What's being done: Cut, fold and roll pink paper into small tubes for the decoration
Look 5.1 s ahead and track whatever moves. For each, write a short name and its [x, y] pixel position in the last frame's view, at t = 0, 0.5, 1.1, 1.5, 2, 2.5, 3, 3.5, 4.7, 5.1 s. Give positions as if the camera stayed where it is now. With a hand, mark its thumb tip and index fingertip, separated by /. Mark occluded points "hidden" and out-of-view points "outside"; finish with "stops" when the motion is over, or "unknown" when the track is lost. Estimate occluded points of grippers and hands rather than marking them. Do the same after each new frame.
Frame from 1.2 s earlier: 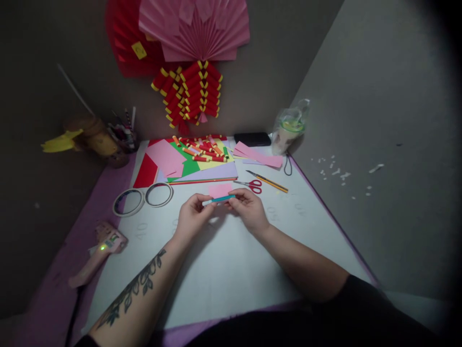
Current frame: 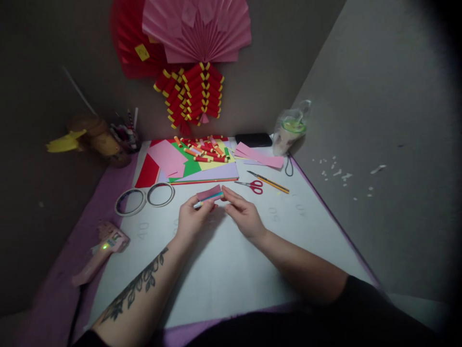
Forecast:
small pink paper piece with yellow trim: [209, 194] [217, 199] [222, 201] [224, 203] [224, 205] [225, 203] [225, 205] [226, 203] [230, 212] [228, 211]
short teal pen: [210, 200] [217, 205] hidden hidden hidden hidden hidden hidden [228, 224] [224, 226]
left hand: [214, 199]/[213, 194] [222, 204]/[221, 201] [220, 204]/[223, 200] [221, 206]/[223, 201] [221, 206]/[222, 201] [220, 205]/[222, 204] [220, 206]/[220, 206] [219, 204]/[219, 201] [227, 209]/[230, 218] [228, 219]/[225, 225]
right hand: [224, 206]/[220, 191] [224, 206]/[222, 199] [229, 203]/[227, 199] [230, 202]/[228, 199] [232, 204]/[230, 201] [234, 206]/[232, 203] [231, 209]/[231, 206] [232, 201]/[231, 197] [231, 198]/[233, 201] [232, 194]/[228, 205]

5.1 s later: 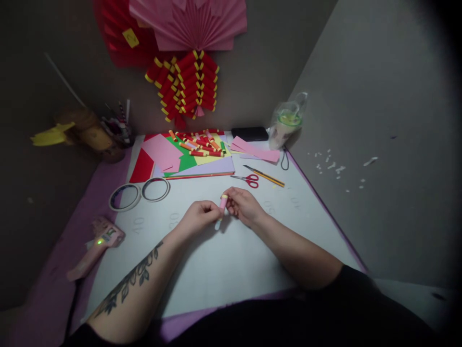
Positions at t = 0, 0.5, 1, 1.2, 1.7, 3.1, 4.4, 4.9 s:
left hand: [223, 212]/[220, 218] [223, 207]/[218, 218] [224, 212]/[219, 206] [225, 207]/[217, 204] [217, 208]/[215, 205] [226, 213]/[223, 224] [224, 211]/[225, 219] [224, 208]/[225, 217]
right hand: [227, 188]/[223, 198] [224, 196]/[226, 200] [221, 201]/[222, 203] [221, 200]/[218, 199] [220, 203]/[224, 202] [223, 210]/[226, 210] [224, 206]/[226, 207] [220, 205]/[217, 200]

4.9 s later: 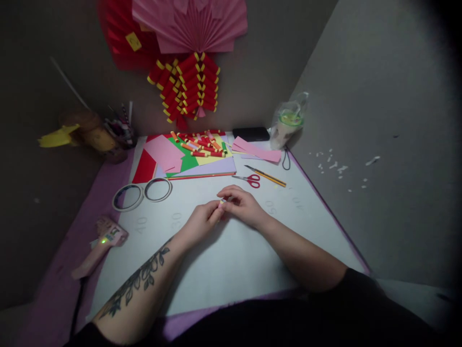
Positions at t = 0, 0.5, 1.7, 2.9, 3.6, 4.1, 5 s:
small pink paper piece with yellow trim: [222, 204] [221, 212] [219, 198] [223, 194] [220, 195] [214, 196] [216, 197]
short teal pen: hidden hidden hidden [212, 196] [224, 196] [228, 195] [222, 184]
left hand: [226, 208]/[227, 217] [213, 199]/[228, 210] [215, 202]/[214, 198] [211, 198]/[208, 195] [216, 202]/[210, 188] [213, 198]/[211, 194] [215, 201]/[214, 195]
right hand: [221, 205]/[219, 200] [223, 201]/[223, 201] [224, 200]/[224, 197] [230, 195]/[230, 192] [226, 198]/[226, 195] [228, 196]/[228, 192] [223, 196]/[222, 192]

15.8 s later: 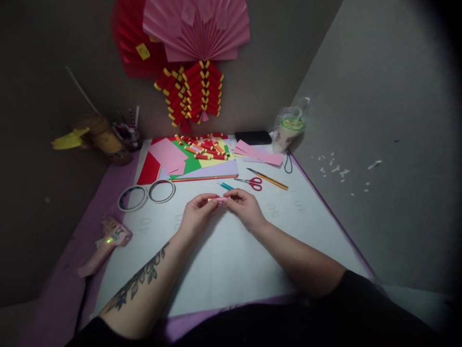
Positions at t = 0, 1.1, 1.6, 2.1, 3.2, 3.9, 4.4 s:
small pink paper piece with yellow trim: [219, 200] [218, 199] [217, 200] [178, 193] outside [216, 204] [215, 198]
pink hot glue gun: [109, 242] [109, 242] [109, 242] [109, 242] [250, 204] [313, 213] [337, 215]
left hand: [219, 200]/[217, 198] [218, 200]/[216, 197] [217, 201]/[215, 197] [176, 196]/[175, 190] outside [216, 206]/[214, 200] [216, 199]/[215, 195]
right hand: [224, 199]/[225, 197] [222, 200]/[223, 192] [222, 201]/[222, 192] [220, 202]/[219, 200] [246, 230]/[237, 222] [311, 225]/[314, 219] [304, 228]/[307, 220]

